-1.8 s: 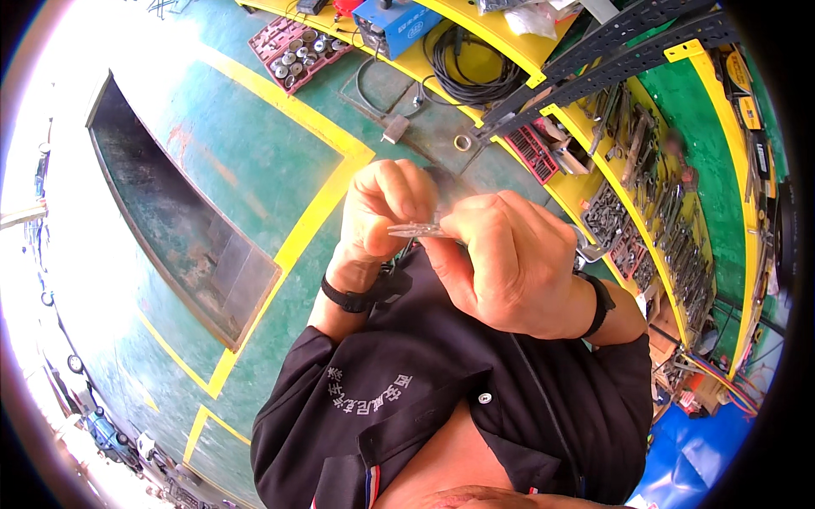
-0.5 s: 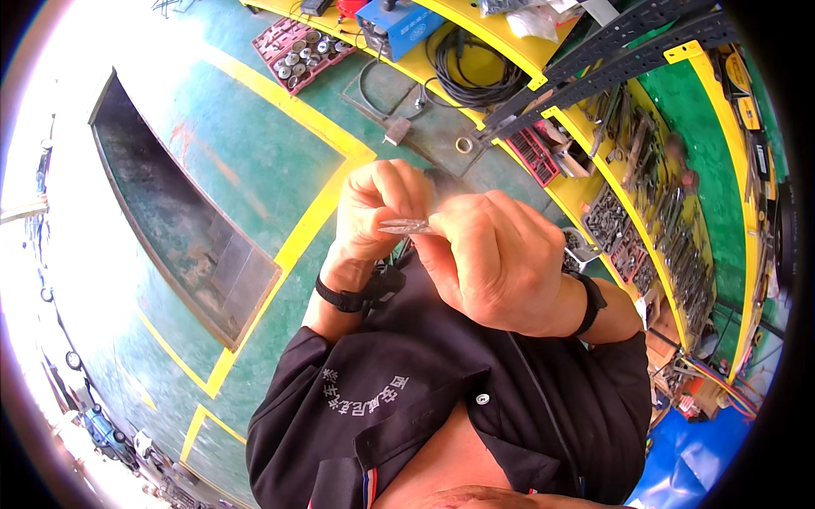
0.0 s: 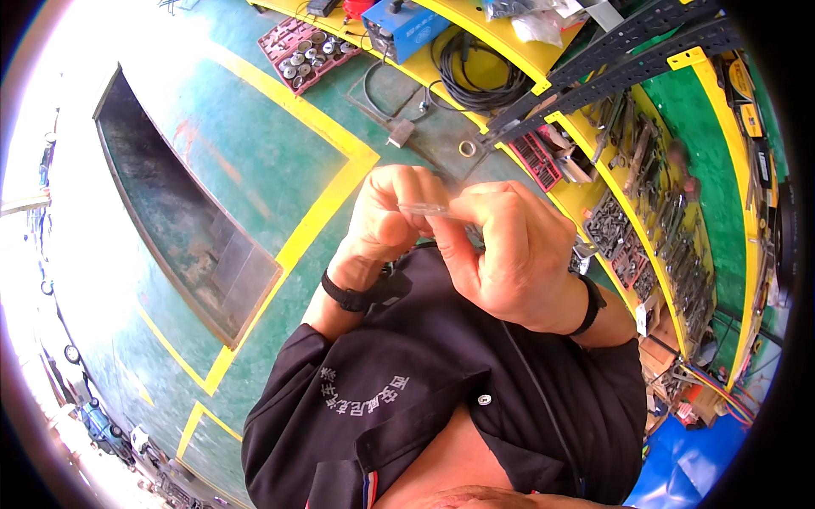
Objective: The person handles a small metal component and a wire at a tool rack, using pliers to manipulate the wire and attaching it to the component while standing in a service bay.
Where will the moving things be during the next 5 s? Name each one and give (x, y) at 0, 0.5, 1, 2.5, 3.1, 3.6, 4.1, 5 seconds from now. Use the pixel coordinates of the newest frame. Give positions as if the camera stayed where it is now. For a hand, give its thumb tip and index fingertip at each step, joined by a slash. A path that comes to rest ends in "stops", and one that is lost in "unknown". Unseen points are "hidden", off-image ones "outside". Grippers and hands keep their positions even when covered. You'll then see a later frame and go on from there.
small metal scissor-like pliers: (432, 210) (421, 235) (421, 245) (421, 226) (418, 221) (420, 217) (432, 201) (414, 226)
left hand: (379, 236)/(404, 215) (371, 235)/(401, 224) (376, 243)/(405, 232) (387, 217)/(408, 218) (382, 214)/(406, 215) (390, 214)/(402, 212) (377, 213)/(419, 216) (390, 235)/(446, 266)
right hand: (438, 209)/(462, 204) (426, 232)/(460, 228) (437, 239)/(453, 234) (442, 216)/(458, 224) (439, 211)/(453, 218) (442, 208)/(456, 220) (435, 203)/(460, 196) (390, 250)/(370, 236)

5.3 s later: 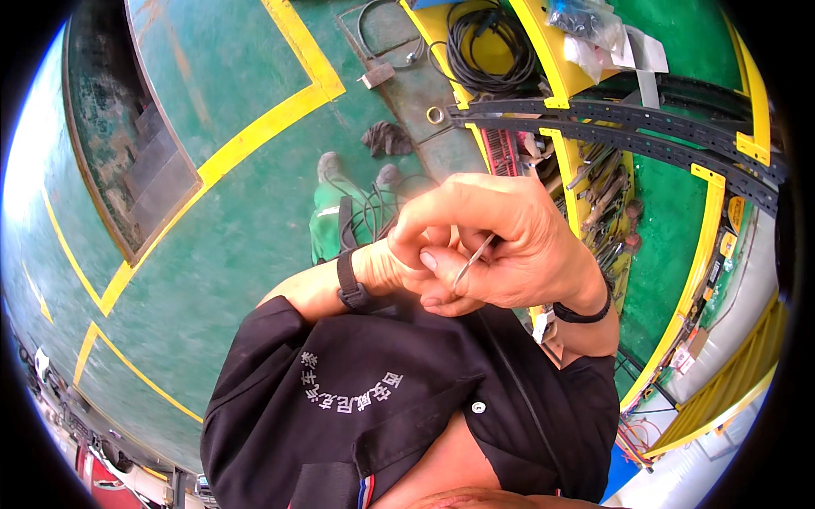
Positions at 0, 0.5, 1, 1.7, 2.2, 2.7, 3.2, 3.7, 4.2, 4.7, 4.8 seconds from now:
small metal scissor-like pliers: (478, 255) (471, 260) (479, 260) (469, 264) (470, 271) (519, 264) (532, 226) (524, 181) (576, 256) (554, 294) (550, 293)
left hand: (424, 227)/(464, 279) (409, 228)/(459, 287) (396, 226)/(486, 227) (426, 248)/(442, 236) (437, 247)/(451, 243) (447, 242)/(478, 243) (460, 212)/(449, 261) (466, 240)/(450, 230) (520, 254)/(539, 270) (514, 284)/(530, 296) (511, 285)/(526, 298)
right hand: (440, 271)/(422, 238) (427, 278)/(422, 240) (431, 240)/(429, 223) (444, 238)/(448, 232) (446, 236)/(467, 229) (476, 251)/(480, 242) (467, 226)/(467, 233) (506, 174)/(506, 166) (575, 274)/(561, 225) (550, 292)/(574, 281) (550, 291)/(574, 282)

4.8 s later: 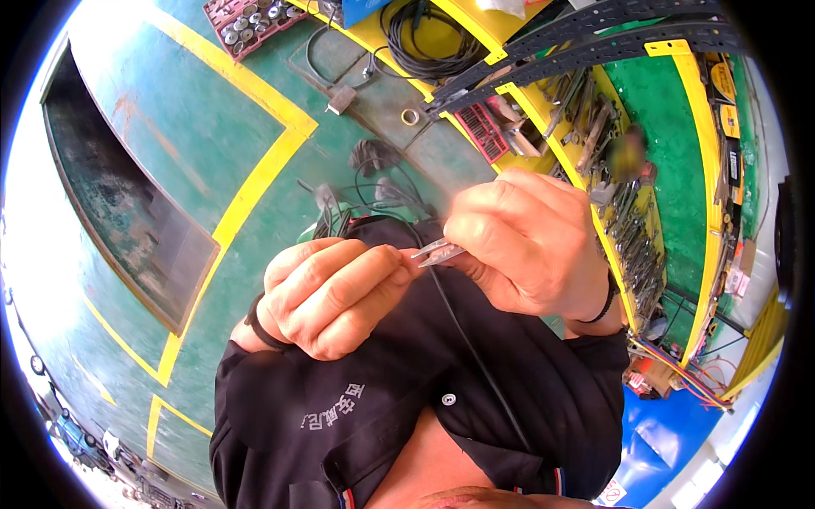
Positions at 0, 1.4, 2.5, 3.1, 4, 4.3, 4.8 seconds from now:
small metal scissor-like pliers: (441, 251) (416, 232) (422, 220) (416, 215) (415, 222) stops
left hand: (403, 254)/(396, 262) (384, 250)/(373, 261) (389, 244)/(373, 248) (383, 237)/(371, 239) (373, 242)/(362, 225) (379, 238)/(346, 236) (385, 243)/(348, 224)
right hand: (448, 248)/(461, 228) (424, 243)/(445, 226) (425, 232)/(455, 210) (422, 228)/(452, 203) (419, 238)/(455, 209) (418, 236)/(453, 211) (417, 245)/(448, 218)

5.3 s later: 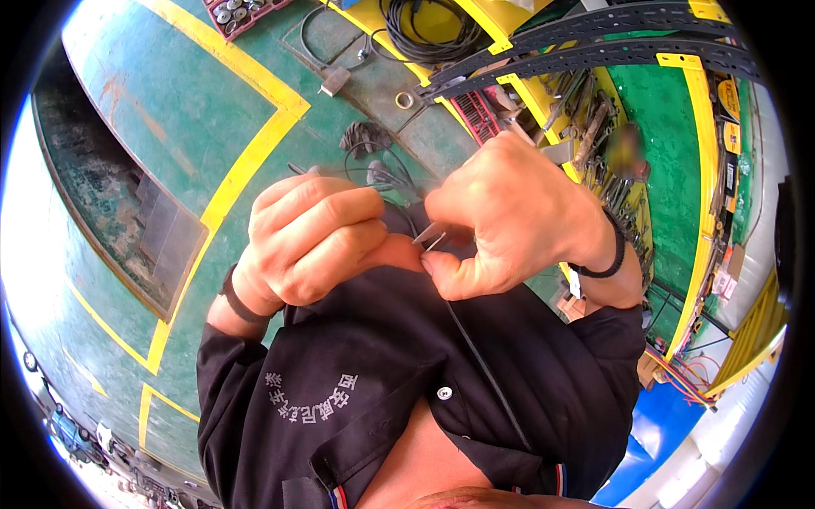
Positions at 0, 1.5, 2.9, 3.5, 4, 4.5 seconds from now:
small metal scissor-like pliers: (434, 234) (421, 222) (424, 211) (422, 221) (412, 221) (394, 225)
left hand: (408, 253)/(373, 226) (389, 237)/(364, 212) (383, 228)/(359, 215) (382, 230)/(365, 234) (382, 242)/(349, 252) (375, 241)/(349, 241)
right hand: (438, 258)/(466, 226) (420, 239)/(459, 221) (414, 243)/(416, 210) (395, 245)/(395, 212) (419, 230)/(432, 210) (407, 229)/(431, 215)

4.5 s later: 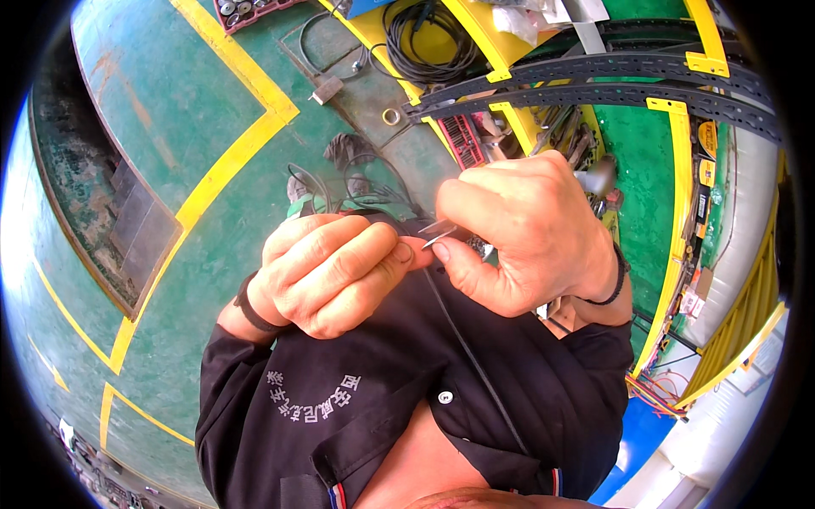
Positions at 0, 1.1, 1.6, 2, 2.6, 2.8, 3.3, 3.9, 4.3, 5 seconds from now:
small metal scissor-like pliers: (442, 230) (449, 244) (447, 241) (447, 237) (475, 223) (481, 229) (470, 237) (449, 251) (462, 250) (499, 238)
left hand: (413, 246)/(401, 242) (420, 249)/(410, 247) (418, 245)/(407, 242) (416, 241)/(406, 238) (419, 238)/(406, 234) (420, 243)/(409, 235) (426, 249)/(401, 231) (422, 255)/(389, 233) (428, 255)/(390, 222) (429, 263)/(393, 226)
right hand: (452, 235)/(479, 224) (461, 248)/(484, 240) (460, 245)/(485, 237) (459, 243)/(487, 234) (460, 238)/(469, 215) (460, 244)/(458, 217) (444, 241)/(443, 235) (440, 254)/(441, 243) (444, 258)/(449, 245) (447, 256)/(445, 233)

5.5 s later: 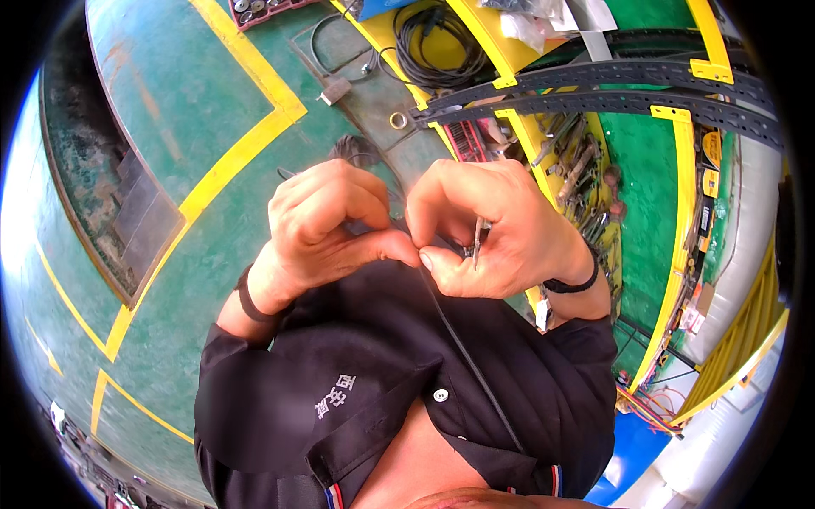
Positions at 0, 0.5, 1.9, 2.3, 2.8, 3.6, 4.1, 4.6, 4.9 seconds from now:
small metal scissor-like pliers: (479, 233) (466, 215) (465, 270) (451, 297) (444, 285) (478, 221) (452, 214) (379, 187) (338, 176)
left hand: (417, 261)/(378, 220) (419, 227)/(387, 205) (397, 270)/(390, 250) (385, 282)/(399, 253) (406, 260)/(415, 229) (368, 258)/(407, 240) (384, 242)/(415, 234) (355, 243)/(405, 248) (330, 228)/(384, 239)
right hand: (435, 250)/(434, 226) (435, 229)/(451, 214) (400, 263)/(425, 259) (397, 263)/(407, 270) (399, 260)/(393, 263) (406, 230)/(451, 217) (377, 239)/(385, 215) (325, 219)/(328, 225) (297, 202)/(302, 215)

